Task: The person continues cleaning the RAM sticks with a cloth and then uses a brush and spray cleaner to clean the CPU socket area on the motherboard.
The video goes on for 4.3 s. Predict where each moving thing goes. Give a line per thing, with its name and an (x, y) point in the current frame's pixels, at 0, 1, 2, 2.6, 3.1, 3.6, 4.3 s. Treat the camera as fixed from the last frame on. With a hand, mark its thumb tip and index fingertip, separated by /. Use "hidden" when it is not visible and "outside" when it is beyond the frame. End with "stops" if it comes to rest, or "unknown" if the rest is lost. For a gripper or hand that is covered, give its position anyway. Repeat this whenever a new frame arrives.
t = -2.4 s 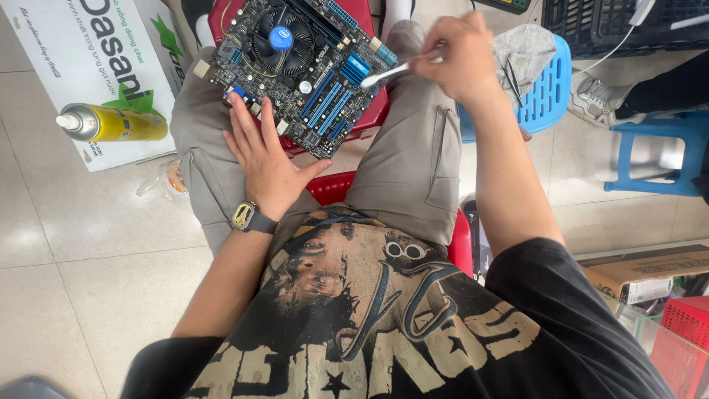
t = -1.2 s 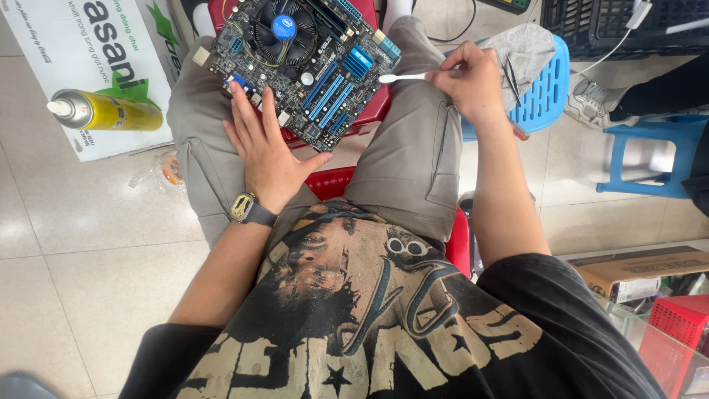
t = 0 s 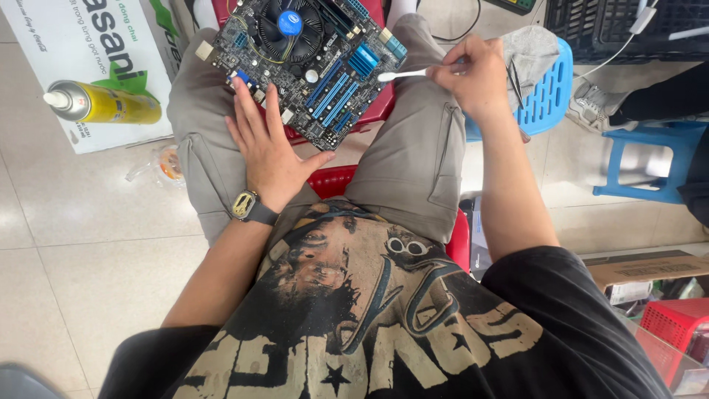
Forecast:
computer motherboard with fan: (304, 52) (302, 51) (303, 52) (303, 57) (303, 62) (288, 56) (289, 56)
white toothbrush: (422, 73) (432, 74) (433, 68) (425, 97) (415, 110) (436, 89) (409, 75)
left hand: (335, 154)/(269, 86) (335, 154)/(268, 87) (335, 155)/(269, 87) (318, 148)/(271, 88) (300, 138)/(271, 99) (353, 119)/(322, 93) (349, 121)/(331, 79)
right hand: (431, 72)/(448, 64) (440, 76)/(457, 69) (442, 69)/(460, 63) (435, 97)/(439, 96) (425, 114)/(433, 113) (448, 101)/(444, 96) (417, 85)/(422, 77)

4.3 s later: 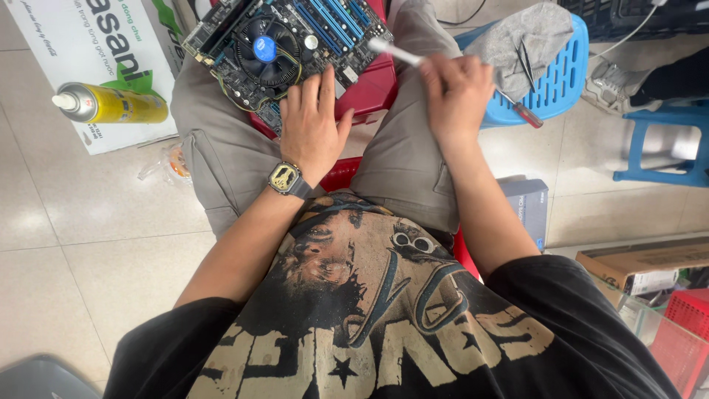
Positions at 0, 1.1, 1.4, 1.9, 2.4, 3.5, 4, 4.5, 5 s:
computer motherboard with fan: (288, 47) (290, 46) (288, 48) (289, 50) (289, 48) (288, 48) (287, 43) (301, 50) (302, 49)
white toothbrush: (412, 60) (411, 55) (410, 59) (415, 54) (409, 61) (418, 59) (444, 52) (438, 86) (408, 78)
left hand: (352, 110)/(331, 68) (355, 112)/(331, 64) (355, 112)/(331, 66) (355, 112)/(331, 66) (355, 112)/(330, 66) (353, 114)/(331, 67) (353, 113)/(334, 69) (327, 121)/(315, 106) (325, 120)/(314, 107)
right hand: (420, 70)/(426, 61) (418, 65)/(423, 59) (418, 70)/(422, 62) (425, 72)/(428, 61) (417, 72)/(422, 64) (423, 70)/(431, 64) (448, 64)/(458, 61) (447, 83)/(452, 79) (414, 74)/(422, 61)

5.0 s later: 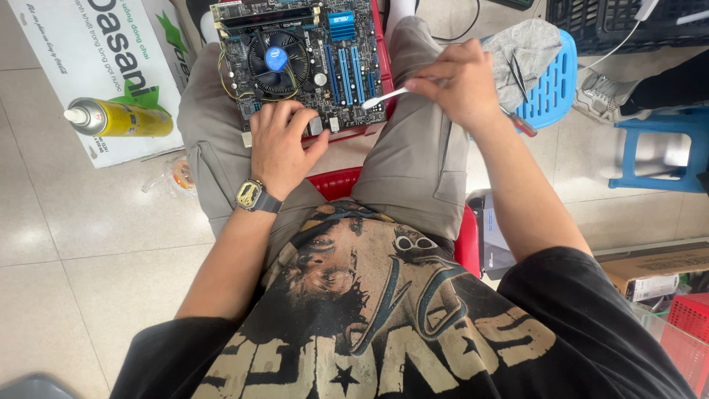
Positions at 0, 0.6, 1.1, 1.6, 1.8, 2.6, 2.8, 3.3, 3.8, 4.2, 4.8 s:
computer motherboard with fan: (301, 64) (299, 65) (298, 64) (296, 64) (297, 63) (296, 64) (295, 66) (292, 57) (293, 51) stops
white toothbrush: (403, 91) (409, 93) (415, 88) (417, 83) (419, 81) (408, 95) (408, 105) (401, 108) (383, 110) (362, 132) (353, 138)
left hand: (323, 131)/(313, 120) (322, 130)/(312, 119) (321, 129)/(310, 120) (321, 128)/(310, 119) (320, 128)/(310, 119) (323, 128)/(310, 117) (326, 132)/(311, 117) (332, 122)/(317, 104) stops
right hand: (409, 86)/(416, 75) (416, 87)/(423, 79) (421, 83)/(428, 77) (422, 80)/(429, 71) (424, 78)/(433, 73) (428, 101)/(428, 89) (426, 115)/(427, 105) (421, 116)/(417, 129) (405, 123)/(401, 131) (376, 154)/(377, 145) (363, 164)/(368, 151)

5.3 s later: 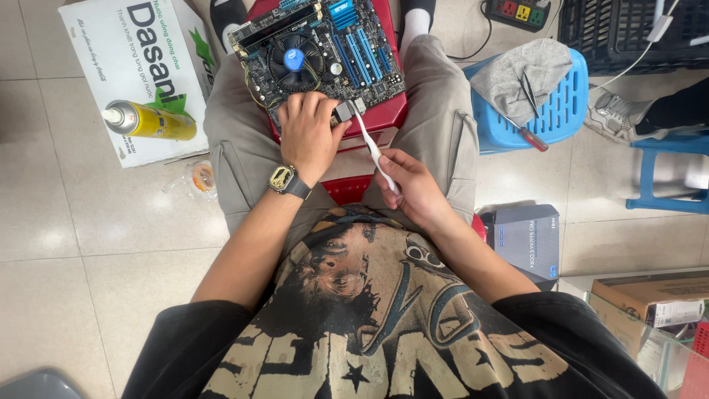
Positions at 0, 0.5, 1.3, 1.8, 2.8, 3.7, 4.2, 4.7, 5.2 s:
white toothbrush: (374, 151) (388, 132) (405, 118) (403, 118) (349, 218) (355, 215) (356, 212) (363, 213) (402, 154)
yellow spray can: (152, 122) (152, 122) (149, 124) outside (298, 199) (305, 194) (306, 185) (305, 190) (234, 148)
left hand: (347, 125)/(335, 107) (341, 132)/(326, 102) (154, 113)/(105, 120) (15, 161)/outside (322, 200)/(288, 187) (328, 197)/(295, 169) (328, 188)/(301, 164) (328, 185)/(304, 165) (255, 139)/(160, 113)
right hand: (382, 159)/(372, 156) (400, 164)/(397, 147) (414, 145)/(412, 132) (411, 145)/(407, 134) (367, 248)/(352, 228) (367, 239)/(355, 226) (369, 237)/(357, 226) (371, 232)/(358, 221) (412, 174)/(402, 173)

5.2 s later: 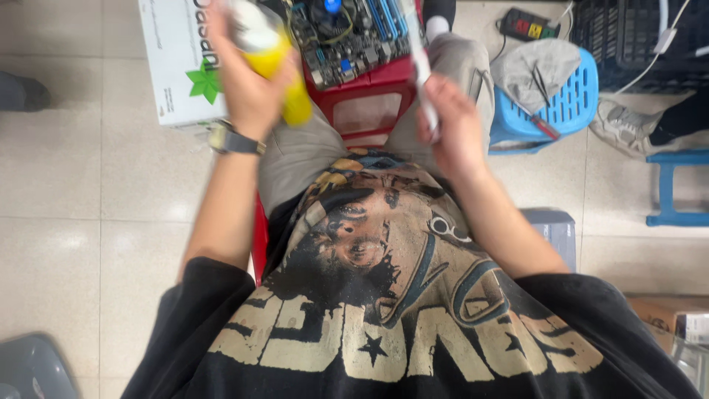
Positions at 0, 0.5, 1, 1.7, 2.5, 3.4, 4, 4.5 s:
white toothbrush: (420, 64) (393, 84) (430, 53) (390, 93) (394, 99) (386, 98) (387, 97) (381, 84)
yellow spray can: (273, 60) (195, 77) (201, 94) (204, 68) stops
left hand: (292, 53)/(219, 8) (203, 66)/(143, 46) (203, 82)/(146, 70) (336, 108)/(326, 73) (344, 89)/(332, 75) (344, 92)/(330, 79) (344, 90)/(329, 79) (343, 84)/(328, 62)
right hand: (428, 85)/(419, 87) (410, 100)/(407, 84) (438, 80)/(441, 66) (403, 108)/(405, 99) (406, 123)/(399, 99) (398, 123)/(391, 96) (398, 122)/(390, 94) (396, 110)/(388, 84)

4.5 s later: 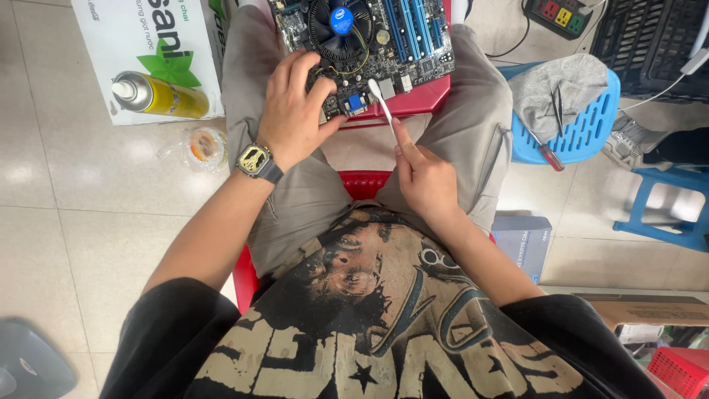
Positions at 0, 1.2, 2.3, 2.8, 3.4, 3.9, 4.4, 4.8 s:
computer motherboard with fan: (366, 44) (376, 38) stops
white toothbrush: (390, 120) (389, 111) (396, 112) (397, 111) (396, 108) (399, 110) (398, 111) (393, 104)
left hand: (343, 115)/(327, 93) (352, 94)/(340, 66) stops

